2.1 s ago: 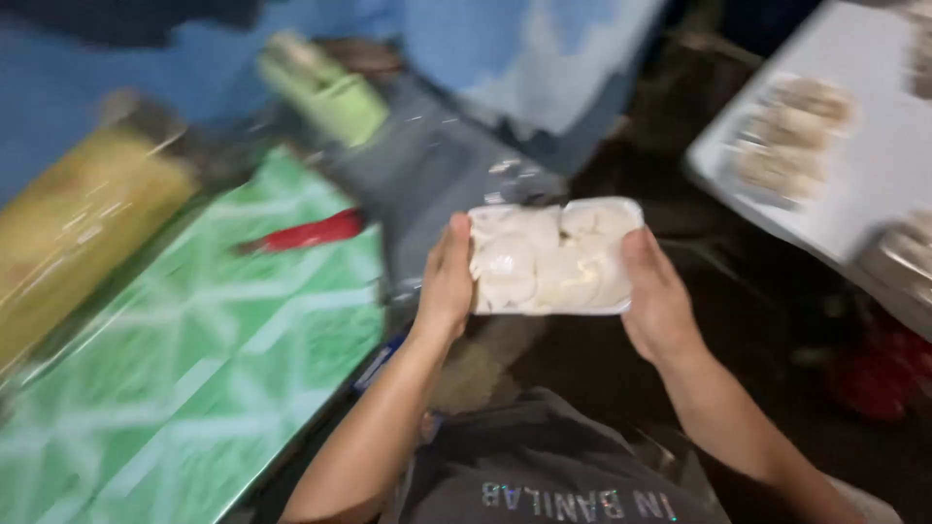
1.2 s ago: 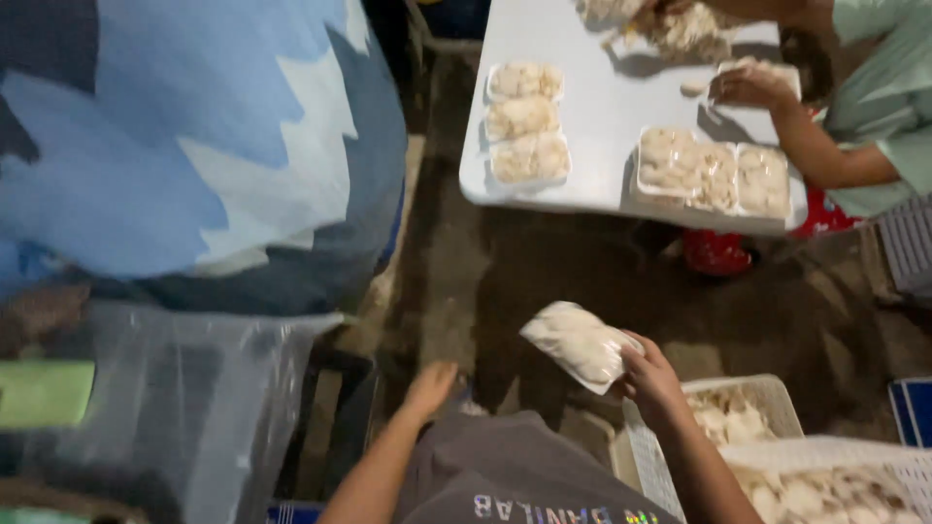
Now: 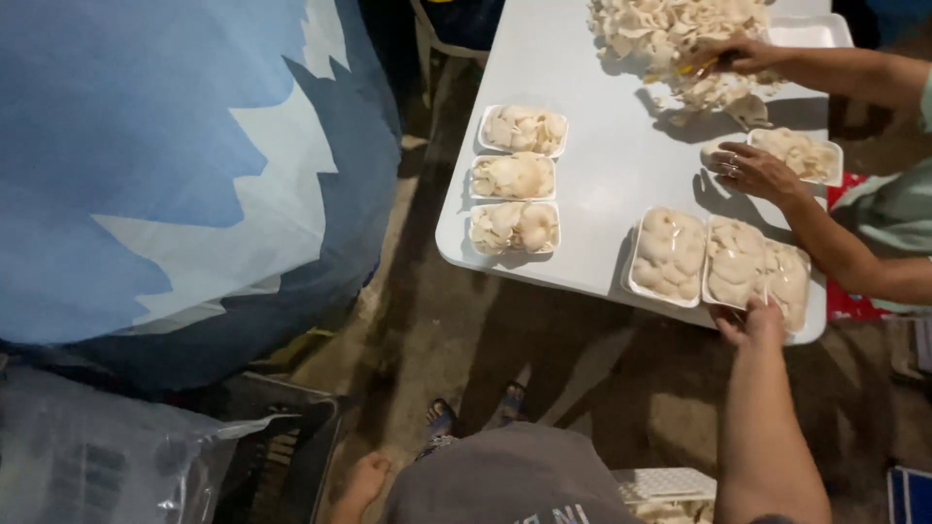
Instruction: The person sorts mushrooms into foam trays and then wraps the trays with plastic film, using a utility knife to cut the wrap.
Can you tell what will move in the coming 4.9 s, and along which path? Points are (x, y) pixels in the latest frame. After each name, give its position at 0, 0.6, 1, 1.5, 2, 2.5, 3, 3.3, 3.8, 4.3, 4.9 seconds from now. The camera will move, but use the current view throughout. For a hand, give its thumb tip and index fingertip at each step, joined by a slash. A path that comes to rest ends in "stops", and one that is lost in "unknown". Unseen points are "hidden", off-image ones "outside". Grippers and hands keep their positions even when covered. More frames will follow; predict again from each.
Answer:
white foam tray of oyster mushrooms: (515, 229) (515, 229) (512, 232) (498, 241) (493, 249) (490, 259) (448, 268) (408, 304) (383, 462) outside outside
left hand: (388, 458)/(388, 459) (399, 437)/(401, 444) (396, 469)/(396, 473) (384, 490)/(394, 502) (376, 499)/(383, 505) (383, 451)/(389, 457) (412, 394)/(423, 387) (400, 420)/(412, 418) (334, 504)/(353, 436) outside outside
right hand: (749, 300)/(766, 284) (611, 197)/(617, 186) (558, 203)/(555, 207) (544, 251)/(536, 245) (527, 264)/(520, 257) (528, 283)/(523, 273) (504, 303)/(503, 279) (474, 342)/(474, 312) (472, 493)/(467, 446) outside outside

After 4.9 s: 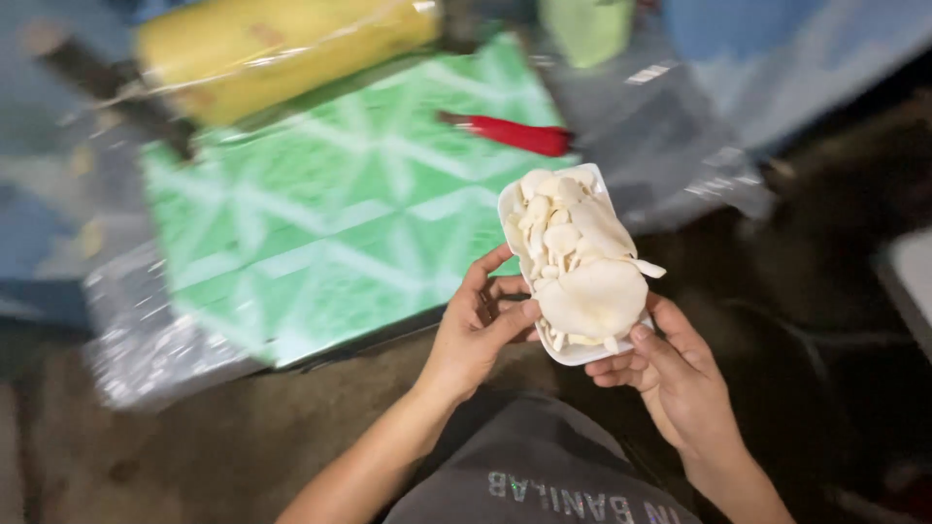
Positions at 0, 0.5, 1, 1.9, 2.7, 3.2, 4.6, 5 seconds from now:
white foam tray of oyster mushrooms: (575, 263) (386, 247) (360, 237) (372, 235) (373, 236) (365, 234) (386, 236) (385, 236)
left hand: (533, 306)/(516, 247) (353, 277)/(358, 248) (286, 236)/(301, 212) (351, 217)/(352, 181) (376, 218)/(367, 197) (264, 221)/(315, 176) (329, 239)/(338, 218) (286, 215)/(324, 183)
right hand: (635, 327)/(625, 294) (446, 293)/(448, 276) (501, 254)/(489, 243) (397, 185)/(370, 175) (395, 187)/(368, 183) (434, 152)/(397, 138) (388, 234)/(368, 183) (435, 183)/(394, 157)

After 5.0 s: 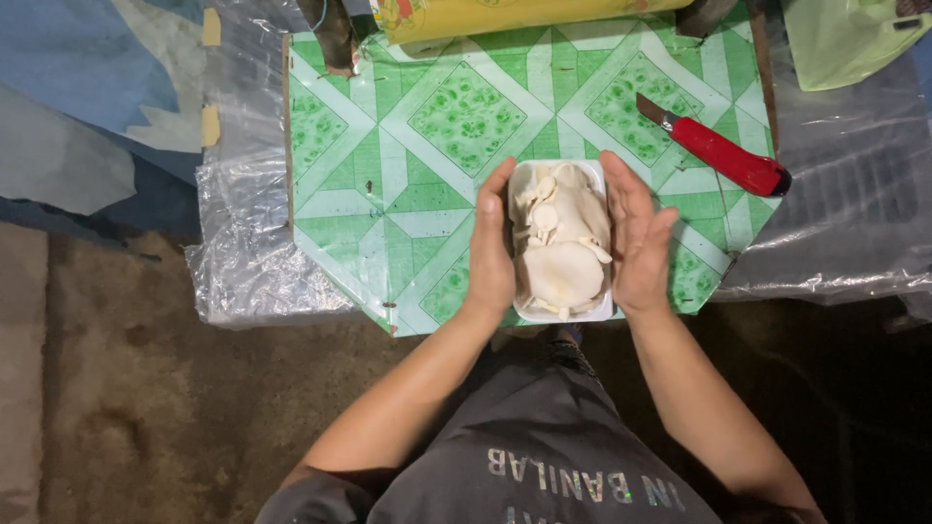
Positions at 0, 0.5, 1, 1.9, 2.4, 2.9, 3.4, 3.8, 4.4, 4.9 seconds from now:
yellow roll of plastic film: (532, 13) (532, 13) (532, 13) outside outside outside (550, 22) stops
clear sheet of plastic film: hidden hidden hidden hidden (555, 4) (583, 56) (622, 254) (633, 359) (551, 214) (558, 234)
left hand: (490, 199)/(519, 162) (494, 201)/(518, 166) (473, 184)/(487, 150) (388, 21)/outside (392, 5)/(402, 3) (382, 105)/(403, 99) (383, 432)/(417, 441) outside (448, 330)/(456, 330) (450, 388)/(456, 396)
right hand: (684, 219)/(609, 157) (664, 215)/(602, 160) (679, 198)/(619, 147) outside outside (828, 54)/(810, 58) outside/(915, 372) outside (677, 334)/(673, 339) (717, 379)/(715, 383)

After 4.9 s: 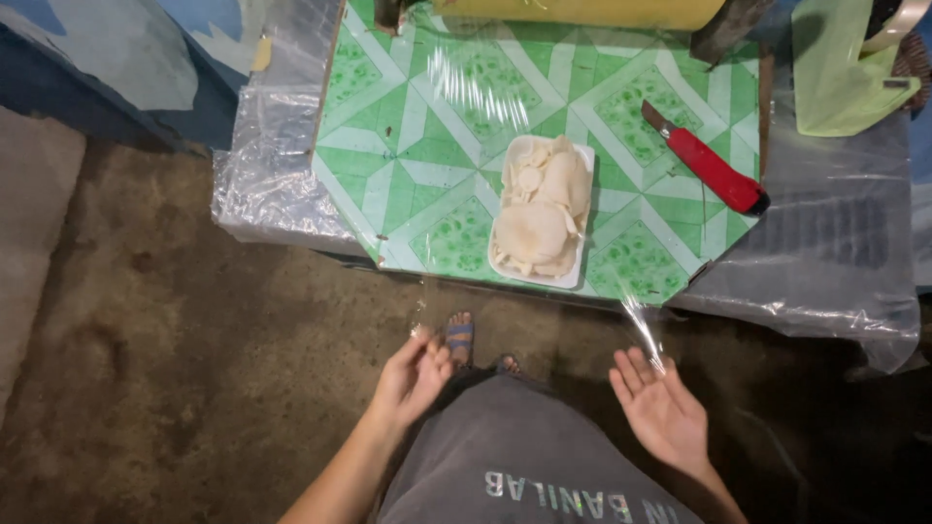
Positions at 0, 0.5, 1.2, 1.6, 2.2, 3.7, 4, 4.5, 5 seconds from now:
red utility knife: (708, 164) (708, 164) (708, 164) (708, 164) (707, 169) (713, 137) (721, 150) stops
clear sheet of plastic film: (548, 204) (564, 257) (546, 190) (545, 191) (547, 194) (546, 205) (544, 205) (548, 205) (562, 203)
left hand: (421, 332)/(424, 339) (349, 419)/(359, 433) (431, 267)/(439, 268) (423, 297)/(426, 297) (617, 192)/(617, 145) (591, 198)/(595, 160) (581, 194)/(589, 159) (579, 192)/(583, 185) (585, 191)/(597, 165)
right hand: (668, 368)/(664, 370) (819, 491)/(805, 465) (633, 305)/(637, 304) (645, 337)/(638, 331) (705, 184)/(725, 163) (696, 160)/(726, 131) (566, 240)/(589, 195) (601, 215)/(594, 204) (688, 67)/(689, 70)

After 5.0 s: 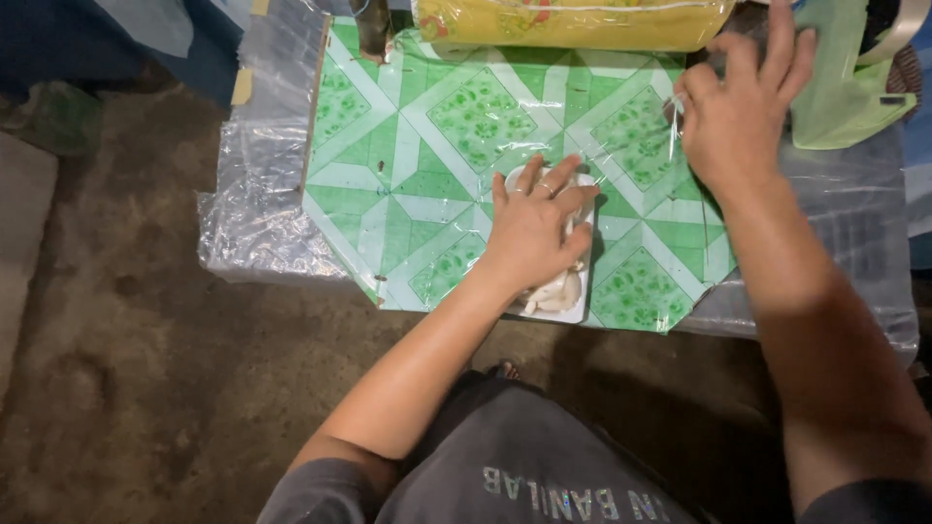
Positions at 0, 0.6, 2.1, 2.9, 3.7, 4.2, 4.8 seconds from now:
white foam tray of oyster mushrooms: (550, 245) (538, 252) (612, 378) (597, 306) (525, 241) stops
clear sheet of plastic film: (556, 218) (538, 232) (597, 354) (601, 294) (525, 240) (543, 255) (543, 255)
left hand: (585, 226)/(595, 196) (558, 193)/(580, 176) (530, 305)/(543, 325) (595, 276)/(585, 278) (575, 227)/(575, 207) (564, 206)/(571, 217) (562, 277)/(578, 240)
right hand: (683, 90)/(684, 94) (545, 271)/(594, 204) (658, 404)/(589, 346) (654, 314)/(615, 284) (585, 263)/(616, 224) (594, 394)/(600, 388) (602, 242)/(609, 221)

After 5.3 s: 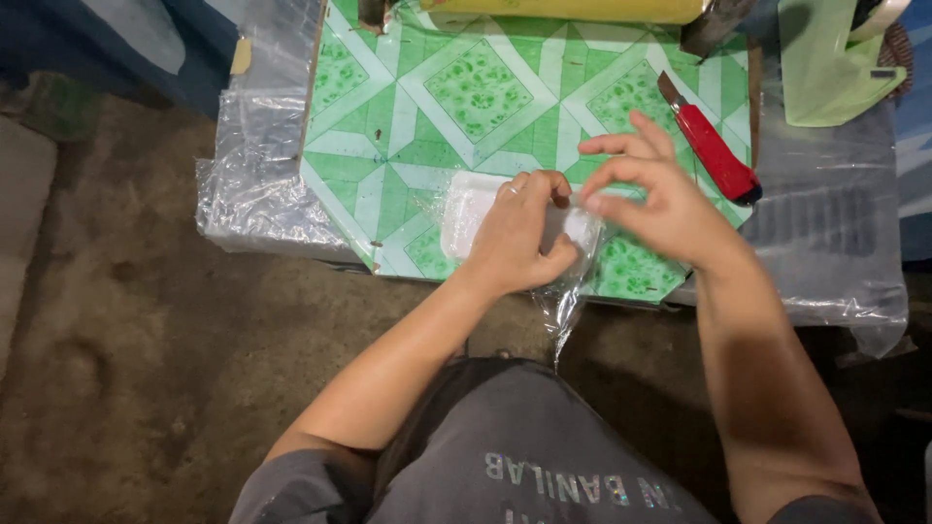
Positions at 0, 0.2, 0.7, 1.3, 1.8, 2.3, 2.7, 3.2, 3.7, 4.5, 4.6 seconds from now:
clear sheet of plastic film: (536, 233) (545, 231) (539, 226) (540, 229) (542, 231) (540, 229) (541, 230) (543, 229) (538, 224) (514, 220) (518, 221)
left hand: (561, 241)/(561, 198) (561, 246)/(567, 191) (609, 287)/(588, 174) (594, 232)/(580, 175) (575, 242)/(574, 252) (585, 222)/(573, 234) (583, 214)/(567, 236) (586, 215)/(572, 225) (571, 180)/(555, 183) (391, 142)/(390, 144) (412, 153)/(407, 135)
right hand: (592, 203)/(583, 183) (663, 152)/(664, 147) (621, 236)/(649, 187) (679, 251)/(660, 223) (692, 278)/(683, 261) (625, 283)/(626, 280) (614, 330)/(630, 267) (706, 236)/(681, 263) (645, 207)/(660, 236) (510, 254)/(532, 163) (456, 276)/(471, 152)

